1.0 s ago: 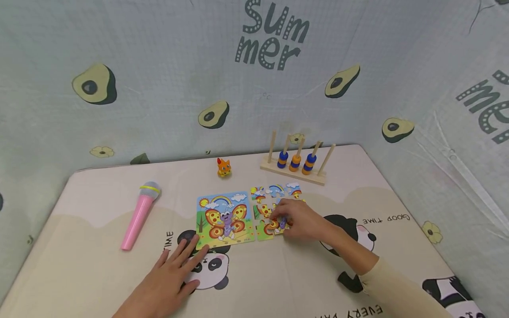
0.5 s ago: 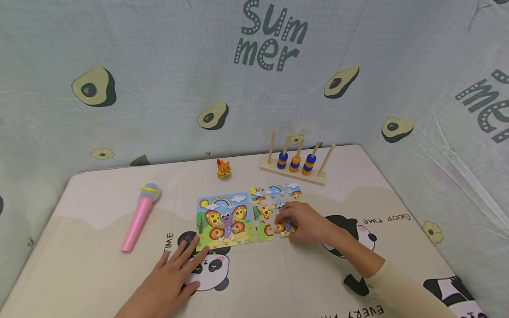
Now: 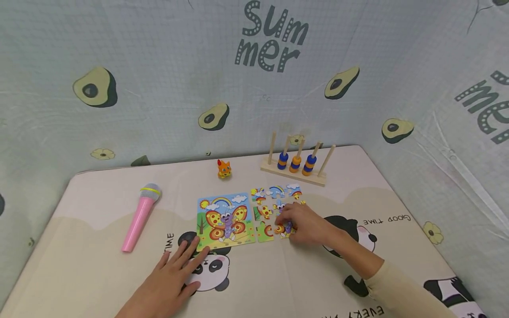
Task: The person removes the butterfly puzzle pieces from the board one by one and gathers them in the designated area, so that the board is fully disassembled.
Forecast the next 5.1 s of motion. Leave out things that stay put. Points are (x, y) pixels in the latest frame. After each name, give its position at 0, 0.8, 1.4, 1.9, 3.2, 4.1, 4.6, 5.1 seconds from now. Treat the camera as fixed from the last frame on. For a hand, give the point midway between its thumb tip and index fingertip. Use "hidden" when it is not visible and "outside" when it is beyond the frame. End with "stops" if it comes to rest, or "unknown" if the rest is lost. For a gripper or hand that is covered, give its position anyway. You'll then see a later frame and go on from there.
corner puzzle piece with orange butterfly wing: (242, 231) (242, 231) (242, 231) (242, 231) (241, 229) (261, 225) (275, 225) (290, 225)
right hand: (282, 231) (277, 230) (255, 228) (238, 228) (234, 230) (254, 226) (270, 225) (283, 225)

